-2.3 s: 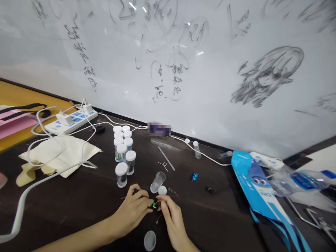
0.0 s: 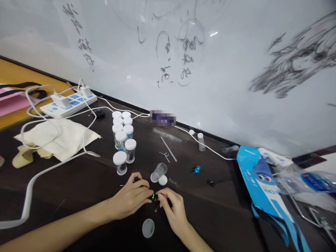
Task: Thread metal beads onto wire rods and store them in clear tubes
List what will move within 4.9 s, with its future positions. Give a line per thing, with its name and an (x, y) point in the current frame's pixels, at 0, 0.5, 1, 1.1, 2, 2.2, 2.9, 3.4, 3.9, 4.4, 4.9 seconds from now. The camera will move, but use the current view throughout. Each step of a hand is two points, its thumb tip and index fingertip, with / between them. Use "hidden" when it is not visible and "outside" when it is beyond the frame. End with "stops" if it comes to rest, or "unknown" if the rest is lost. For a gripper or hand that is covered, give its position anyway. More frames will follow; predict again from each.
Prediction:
right hand: (160, 195)/(156, 199) (162, 193)/(156, 202) (165, 191)/(157, 193) (164, 191)/(157, 200) (165, 192)/(157, 198) stops

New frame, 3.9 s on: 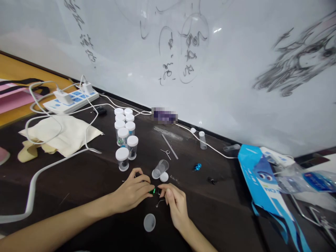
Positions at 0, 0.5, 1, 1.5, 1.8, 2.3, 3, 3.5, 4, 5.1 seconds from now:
right hand: (168, 189)/(158, 189) (168, 188)/(158, 190) (168, 189)/(158, 192) (168, 188)/(157, 191) (168, 188)/(157, 189) (168, 188)/(158, 194) (168, 188)/(157, 190) (167, 188)/(158, 199) (168, 188)/(159, 196) (167, 188)/(158, 192)

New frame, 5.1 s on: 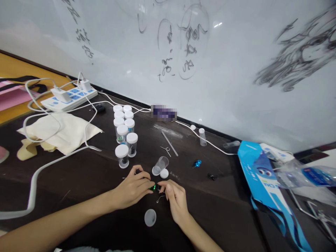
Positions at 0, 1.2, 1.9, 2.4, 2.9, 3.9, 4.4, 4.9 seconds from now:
right hand: (167, 184)/(158, 188) (158, 190)/(157, 192) (157, 191)/(156, 189) (157, 191)/(156, 190) (156, 192)/(156, 190) (157, 194)/(156, 184) (157, 190)/(156, 192) (160, 188)/(156, 189)

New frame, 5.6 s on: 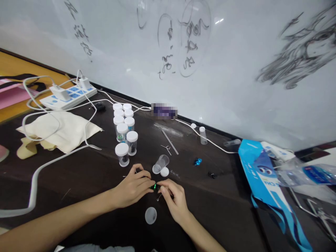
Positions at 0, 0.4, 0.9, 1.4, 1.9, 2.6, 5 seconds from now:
right hand: (162, 187)/(156, 187) (162, 186)/(156, 187) (163, 186)/(156, 186) (164, 185)/(156, 187) (164, 185)/(157, 184) (158, 190)/(156, 185) (157, 190)/(158, 180)

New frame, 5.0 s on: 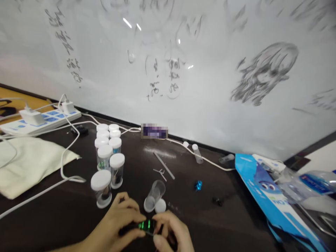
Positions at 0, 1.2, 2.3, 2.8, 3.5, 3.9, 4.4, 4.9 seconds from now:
right hand: (152, 241)/(151, 223) (162, 222)/(151, 226) (162, 222)/(150, 224) (163, 220)/(150, 225) (152, 235)/(149, 228) (152, 234)/(150, 228) (152, 235)/(150, 230) (151, 235)/(149, 231)

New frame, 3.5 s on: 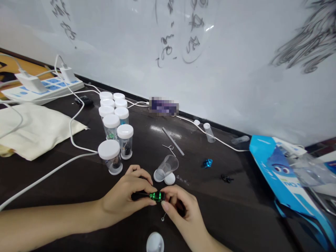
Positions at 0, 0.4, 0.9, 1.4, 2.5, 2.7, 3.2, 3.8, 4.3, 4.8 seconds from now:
right hand: (163, 202)/(160, 195) (163, 200)/(160, 195) (163, 201)/(160, 197) (162, 201)/(160, 198) (162, 202)/(159, 196) (162, 202)/(159, 196) (162, 203)/(159, 196) (162, 202)/(159, 194) (162, 202)/(158, 200) (163, 200)/(160, 203)

